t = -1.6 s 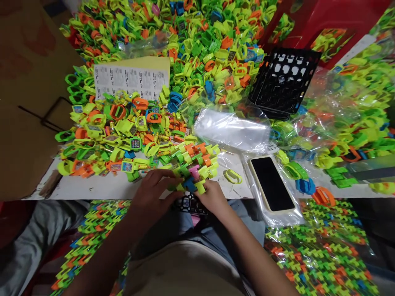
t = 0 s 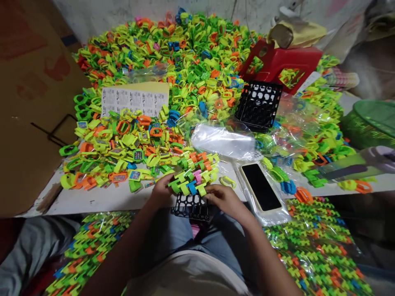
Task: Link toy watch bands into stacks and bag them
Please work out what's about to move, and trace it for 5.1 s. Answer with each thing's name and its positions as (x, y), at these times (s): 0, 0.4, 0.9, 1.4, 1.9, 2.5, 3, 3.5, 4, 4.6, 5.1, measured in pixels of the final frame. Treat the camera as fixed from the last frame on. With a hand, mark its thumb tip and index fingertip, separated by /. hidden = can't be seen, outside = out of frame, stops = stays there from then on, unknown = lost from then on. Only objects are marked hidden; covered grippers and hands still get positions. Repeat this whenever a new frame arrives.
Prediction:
black grid rack loaded with toy watches: (193, 181) (199, 180) (198, 180) (197, 180) (197, 178) (200, 180) (201, 181) (194, 183) (195, 185) (194, 185) (200, 181)
left hand: (181, 183)/(183, 177) (188, 186)/(187, 186) (190, 186)/(186, 186) (189, 187)/(186, 187) (175, 198)/(173, 187) (186, 196)/(181, 189) (186, 195)/(186, 197) (187, 201)/(188, 195) (182, 198)/(184, 196) (138, 192)/(138, 189) (208, 212)/(207, 195)
right hand: (207, 195)/(204, 193) (196, 191)/(188, 179) (195, 190)/(188, 177) (190, 193)/(185, 180) (198, 190)/(192, 176) (206, 187)/(198, 174) (219, 197)/(217, 186) (203, 197)/(199, 196) (203, 198)/(200, 200) (208, 219)/(203, 220) (217, 201)/(216, 197)

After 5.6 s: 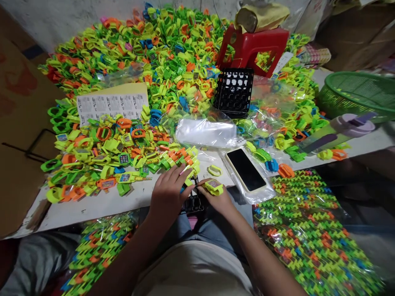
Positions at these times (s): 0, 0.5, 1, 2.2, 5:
black grid rack loaded with toy watches: (185, 171) (185, 169) (184, 168) (179, 171) (173, 178)
yellow toy watch: (214, 187) (205, 185) (194, 185) (188, 180) hidden
left hand: (192, 184)/(190, 169) (198, 187)/(194, 168) (201, 184)/(193, 169) (187, 196)/(177, 170) (120, 190)/(123, 175)
right hand: (199, 186)/(198, 185) (202, 188)/(195, 188) (198, 189)/(193, 190) (192, 184)/(194, 171) (181, 239)/(180, 241)

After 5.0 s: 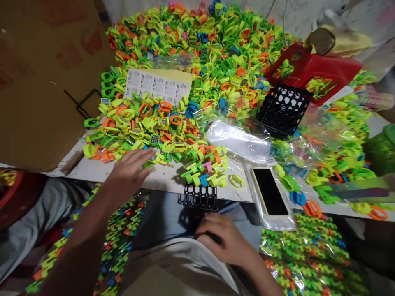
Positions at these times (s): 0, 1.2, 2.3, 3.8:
black grid rack loaded with toy watches: (203, 172) (206, 169) (208, 168) (210, 168)
yellow toy watch: hidden (207, 199) (192, 179) hidden
left hand: (150, 166)/(155, 153) (185, 204)/(184, 187) (192, 187)/(188, 181) (194, 190)/(197, 178)
right hand: (201, 233)/(197, 234) (192, 197)/(189, 192) (191, 189)/(188, 189) (201, 191)/(201, 189)

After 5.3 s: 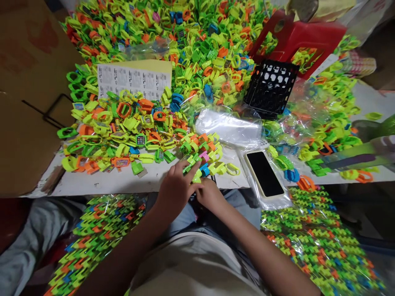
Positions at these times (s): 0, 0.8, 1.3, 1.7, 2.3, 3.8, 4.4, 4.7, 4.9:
orange toy watch: hidden hidden hidden (144, 135) (224, 199) (209, 186) (205, 185) stops
left hand: (196, 180)/(198, 162) (148, 136)/(151, 133) (153, 137)/(155, 135) (141, 141)/(139, 123) (186, 193)/(190, 180) (214, 191)/(214, 166) (209, 187)/(210, 163) (208, 188)/(213, 164) (210, 188)/(214, 164)
right hand: (196, 186)/(192, 185) (200, 191)/(194, 188) (202, 200)/(194, 200) (201, 206)/(196, 194) (209, 200)/(208, 202) (205, 188)/(200, 186) (203, 188)/(199, 189) (201, 187)/(198, 185) (201, 188)/(197, 185)

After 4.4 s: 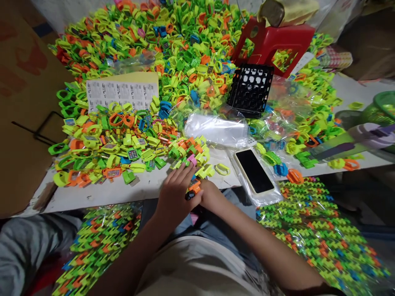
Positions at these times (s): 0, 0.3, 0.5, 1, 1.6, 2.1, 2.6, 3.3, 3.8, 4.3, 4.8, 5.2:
black grid rack loaded with toy watches: (190, 163) (190, 163) (190, 163) (190, 162) (192, 164) (190, 163) (191, 163) (188, 163) (186, 165) (179, 166) (180, 165) (184, 166)
orange toy watch: (195, 189) (195, 190) (194, 189) (195, 189) (193, 189) (190, 179) (191, 180) (191, 180) (192, 179) (191, 179) (189, 179) (193, 179)
left hand: (198, 190)/(197, 167) (196, 191)/(199, 168) (198, 192)/(200, 167) (200, 193)/(196, 171) (196, 192)/(201, 171) (198, 182)/(196, 167) (200, 181)/(198, 159) (169, 161)/(171, 152) (177, 170)/(171, 158) (174, 170)/(173, 164) (173, 170)/(174, 161) (171, 173)/(174, 161)
right hand: (194, 192)/(191, 193) (193, 191)/(190, 190) (193, 192)/(189, 189) (194, 192)/(189, 189) (191, 191)/(188, 189) (191, 186)/(190, 187) (207, 177)/(207, 170) (192, 173)/(194, 173) (207, 159)/(199, 156) (169, 169)/(161, 161) (180, 167)/(171, 159) (182, 166)/(179, 164)

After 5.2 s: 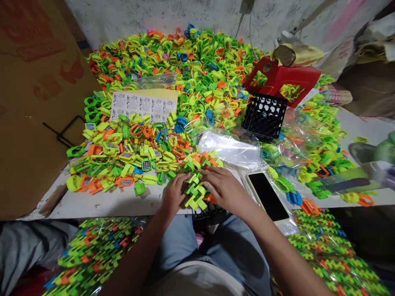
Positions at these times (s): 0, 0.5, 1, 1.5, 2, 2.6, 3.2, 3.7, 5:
left hand: (185, 188)/(190, 175) (184, 186)/(184, 177) (182, 181)/(187, 172) (185, 180)/(187, 172) (184, 181)/(186, 172) (183, 181)/(186, 172) (185, 182)/(187, 174) (186, 214)/(188, 199) (189, 200)/(191, 199)
right hand: (204, 184)/(199, 181) (205, 188)/(196, 179) (196, 188)/(191, 176) (198, 188)/(191, 175) (200, 183)/(194, 174) (203, 182)/(195, 174) (206, 186)/(198, 174) (232, 201)/(228, 194) (207, 205)/(206, 206)

